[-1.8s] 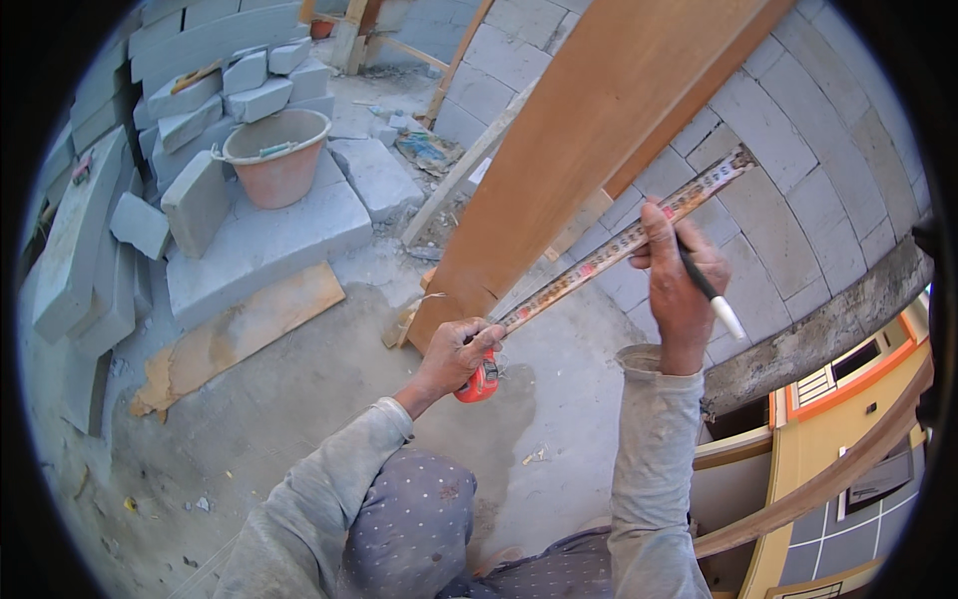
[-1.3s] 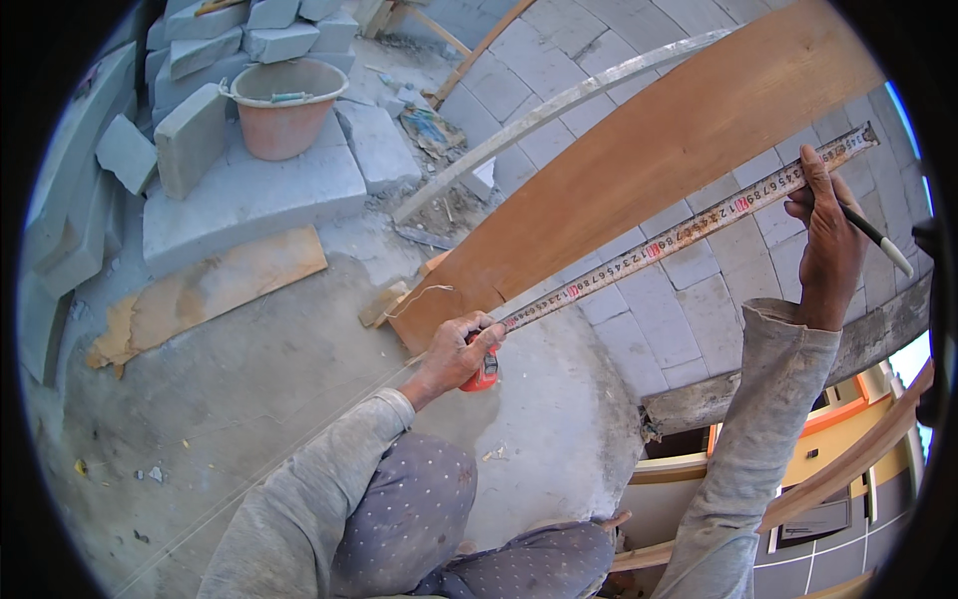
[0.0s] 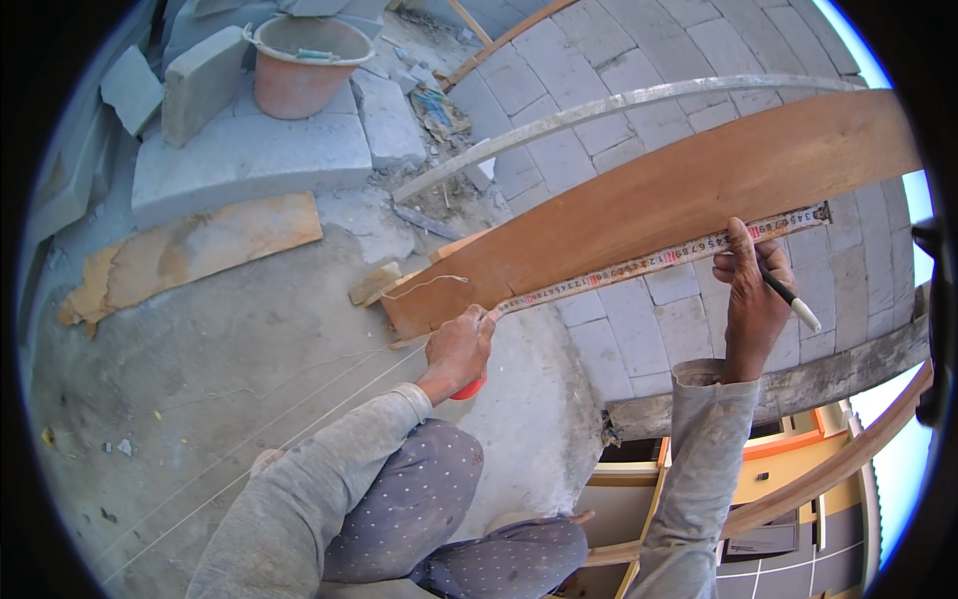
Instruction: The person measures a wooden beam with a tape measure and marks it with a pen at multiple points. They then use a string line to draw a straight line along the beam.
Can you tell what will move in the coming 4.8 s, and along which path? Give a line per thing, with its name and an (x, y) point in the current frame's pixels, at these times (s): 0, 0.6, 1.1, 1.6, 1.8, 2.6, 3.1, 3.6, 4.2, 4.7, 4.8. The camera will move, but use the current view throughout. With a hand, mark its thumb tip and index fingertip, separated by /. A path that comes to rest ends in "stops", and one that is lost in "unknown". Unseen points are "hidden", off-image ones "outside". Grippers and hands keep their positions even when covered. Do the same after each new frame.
black pen with white cap: (787, 295) (769, 290) (772, 286) (773, 286) (773, 289) (747, 269) (693, 209) (699, 215) (692, 218) stops
left hand: (492, 316)/(482, 322) (507, 307)/(495, 330) stops
right hand: (737, 222)/(733, 234) (719, 226)/(720, 247) (718, 227)/(720, 245) (718, 226)/(720, 244) (722, 229)/(722, 243) (661, 233)/(685, 235) (660, 239)/(667, 228) (658, 243)/(668, 234) (657, 244)/(663, 235) (656, 240)/(661, 232) (653, 234)/(659, 226)

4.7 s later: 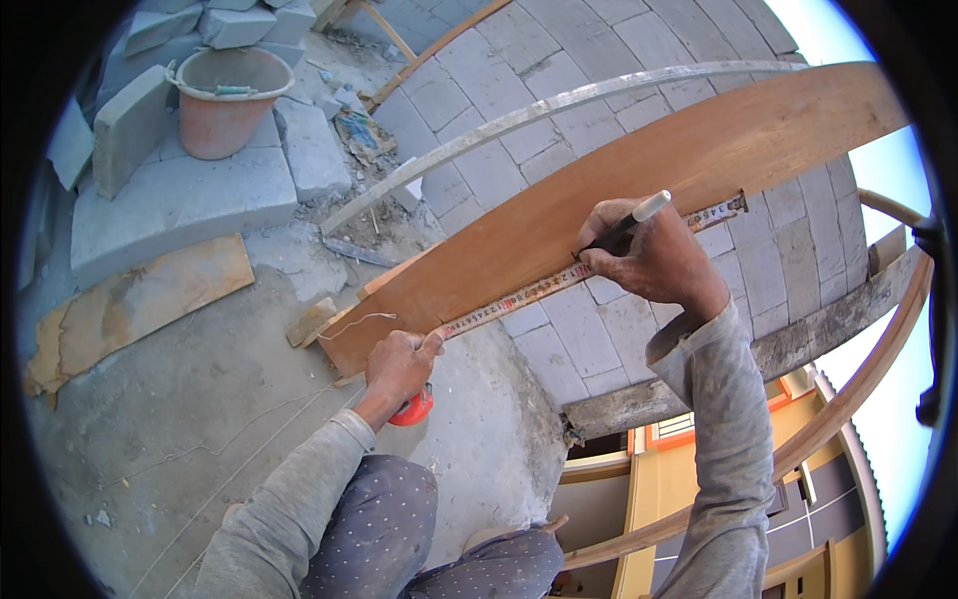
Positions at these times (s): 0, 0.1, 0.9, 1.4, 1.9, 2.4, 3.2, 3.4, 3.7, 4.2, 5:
orange tape measure: (413, 409) (412, 409) (421, 413) (421, 413) (405, 407) (404, 408) (400, 404) (432, 402) (442, 411) (631, 333) (650, 301)
black pen with white cap: (623, 226) (624, 221) (771, 250) (766, 258) (762, 257) (785, 229) (792, 250) (750, 272) (772, 272) (905, 184) (882, 148)
left hand: (444, 333)/(434, 358) (443, 334)/(434, 358) (432, 334)/(427, 356) (434, 334)/(428, 357) (432, 337)/(428, 357) (433, 337)/(428, 357) (432, 333)/(422, 356) (430, 329)/(420, 352) (448, 328)/(437, 348) (700, 242)/(663, 262) (709, 228)/(691, 227)
right hand: (590, 254)/(595, 245) (586, 249)/(592, 239) (751, 197)/(764, 192) (744, 203)/(756, 202) (742, 206)/(755, 205) (742, 205)/(751, 197) (773, 230)/(756, 223) (738, 222)/(715, 235) (753, 223)/(748, 209) (877, 152)/(865, 172) (855, 137)/(849, 150)

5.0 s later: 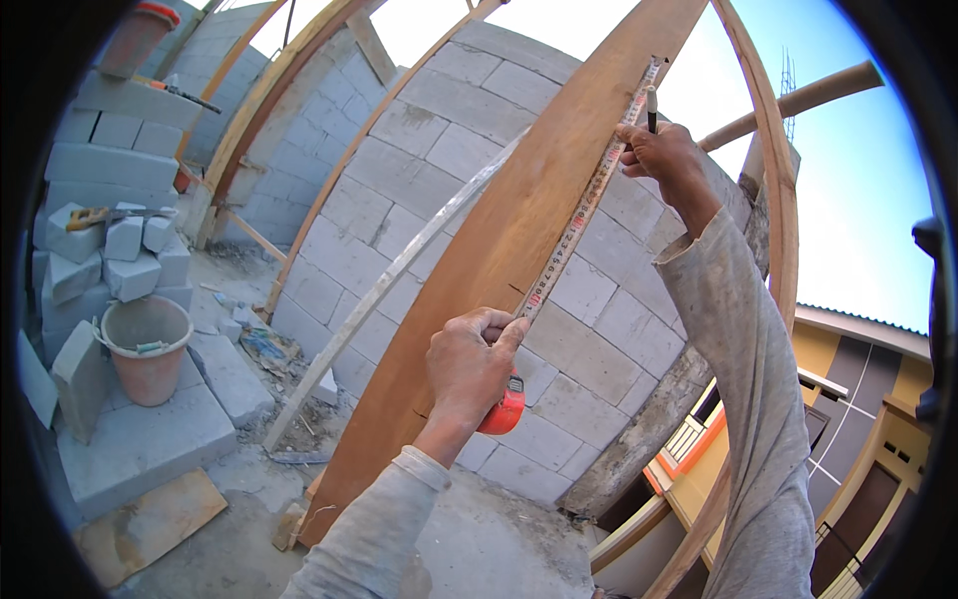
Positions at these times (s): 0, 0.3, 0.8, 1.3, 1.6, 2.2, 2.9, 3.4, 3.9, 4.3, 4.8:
orange tape measure: (503, 409) (508, 394) (491, 393) (485, 400) (488, 401) (488, 400) (466, 391) (458, 382) stops
black pen with white cap: (651, 109) (655, 99) (655, 94) (652, 96) (652, 97) (652, 96) (655, 102) (654, 104) (688, 114) (694, 126) (641, 98)
left hand: (518, 325)/(508, 331) (520, 323)/(509, 324) (507, 316)/(485, 329) (507, 306)/(499, 304) (506, 306)/(501, 301) (507, 306)/(501, 297) (508, 305)/(512, 268) (505, 310)/(531, 251) (505, 313)/(549, 249) (503, 312)/(538, 257) (506, 308)/(550, 248)
right hand: (620, 127)/(624, 142) (624, 117)/(630, 132) (616, 115)/(626, 131) (615, 119)/(625, 135) (614, 119)/(623, 134) (615, 119)/(624, 134) (618, 124)/(625, 138) (618, 127)/(625, 138) (648, 106)/(635, 139) (637, 119)/(653, 143) (610, 130)/(616, 120)

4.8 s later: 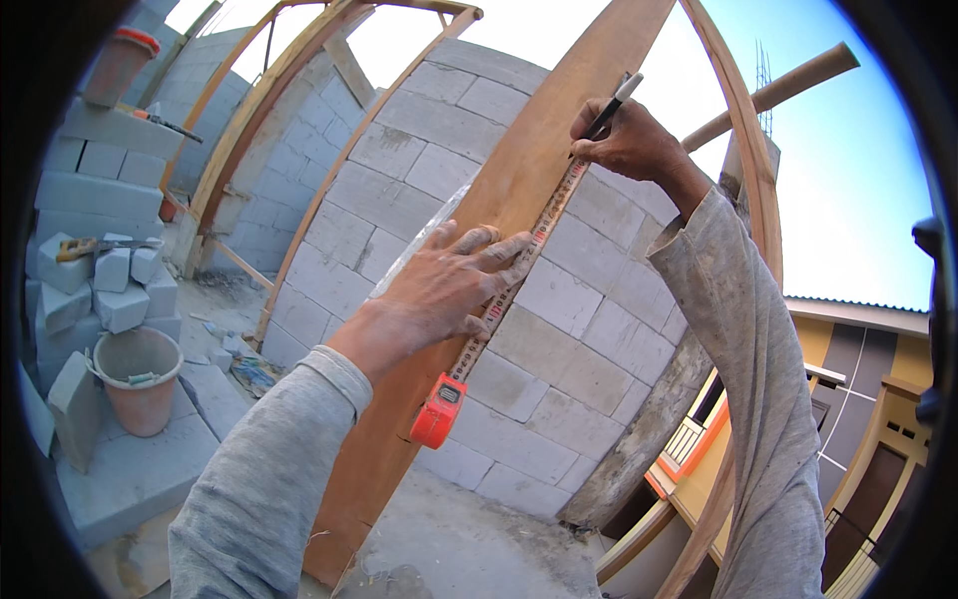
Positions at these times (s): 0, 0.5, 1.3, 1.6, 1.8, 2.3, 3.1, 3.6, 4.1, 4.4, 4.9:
orange tape measure: (439, 412) (441, 412) (441, 413) (439, 412) (437, 412) (455, 392) (460, 385) (523, 355) (596, 172) (666, 63) (660, 49)
black pen with white cap: (608, 112) (606, 109) (601, 111) (652, 104) (698, 111) (701, 70) (680, 91) (686, 110) (692, 93) (722, 43) (712, 20)
left hand: (483, 338)/(524, 274) (485, 339)/(522, 277) (484, 340)/(521, 276) (480, 338)/(521, 273) (476, 340)/(519, 273) (462, 363)/(503, 299) (463, 372)/(491, 344) (456, 392)/(483, 367) (532, 355)/(523, 294) (636, 211)/(594, 169) (630, 124)/(619, 139)
right hand: (578, 148)/(584, 137) (574, 152)/(582, 139) (568, 147)/(578, 138) (604, 112)/(606, 111) (656, 105)/(655, 106) (662, 64)/(661, 72) (638, 93)/(644, 79) (649, 115)/(653, 102) (647, 80)/(654, 82) (685, 25)/(684, 33) (681, 7)/(681, 14)

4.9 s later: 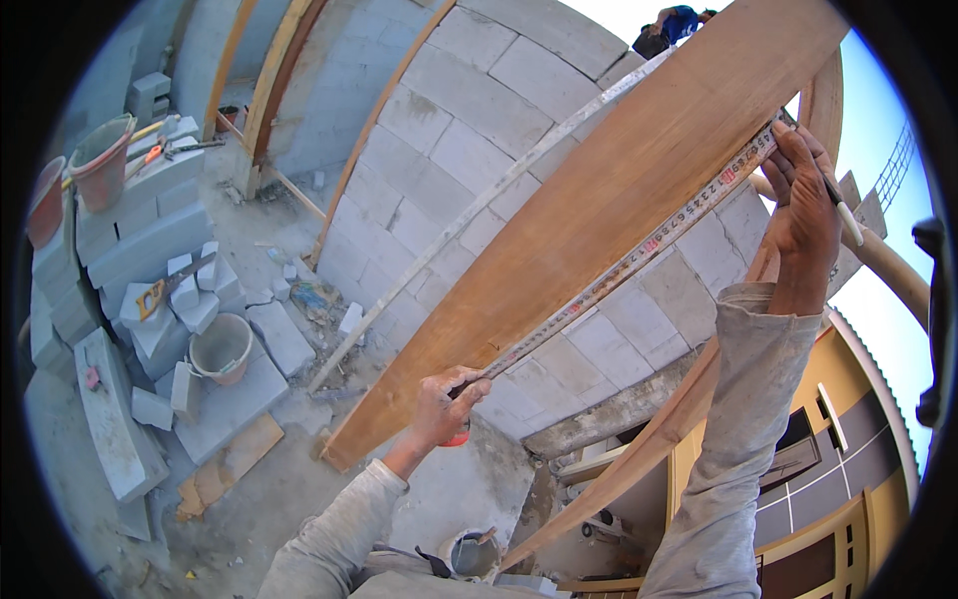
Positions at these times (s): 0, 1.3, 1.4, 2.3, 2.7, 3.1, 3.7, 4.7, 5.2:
orange tape measure: (455, 436) (440, 432) (440, 432) (438, 433) (436, 430) (445, 441) stops
black pen with white cap: (828, 186) (825, 190) (825, 190) (825, 199) (820, 200) (820, 257) (682, 219) (665, 216) (760, 190)
left hand: (489, 385)/(486, 380) (491, 376)/(472, 399) (492, 378)/(472, 399) (496, 376)/(471, 404) (495, 369)/(465, 411) (490, 369)/(460, 410) (485, 369)/(460, 404) stops
right hand: (780, 128)/(780, 126) (775, 148)/(775, 143) (773, 149)/(776, 145) (773, 156)/(776, 151) (774, 154)/(772, 152) (784, 196)/(770, 186) (649, 254)/(656, 248) (637, 247)/(642, 242) (701, 196)/(710, 191)

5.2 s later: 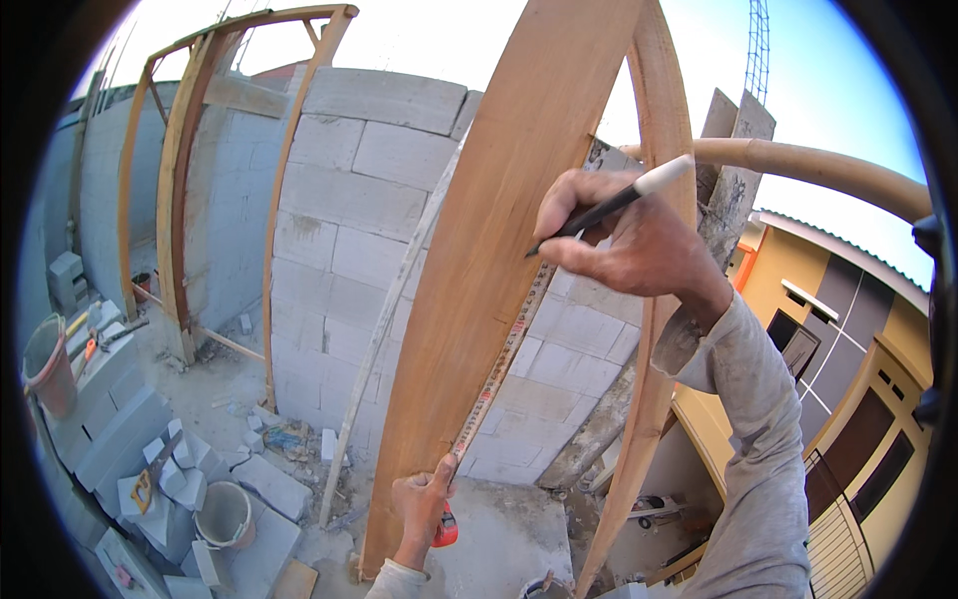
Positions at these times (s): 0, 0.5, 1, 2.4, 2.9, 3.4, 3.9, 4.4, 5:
orange tape measure: (445, 529) (443, 529) (443, 529) (491, 449) (479, 445) (479, 447) (598, 133) (603, 123) (602, 117)
black pen with white cap: (611, 205) (672, 121) (667, 119) outside outside outside outside (721, 11) outside
left hand: (450, 458)/(448, 494) (447, 458)/(446, 492) (448, 458)/(447, 492) (573, 291)/(565, 231) (558, 260)/(575, 199) (556, 240)/(570, 189) stops
right hand: (554, 245)/(562, 235) (611, 133)/(619, 132) (604, 131)/(613, 131) outside/(670, 16) outside/(657, 19) outside/(657, 27) (645, 12)/(662, 37) outside/(682, 30) outside/(661, 1)

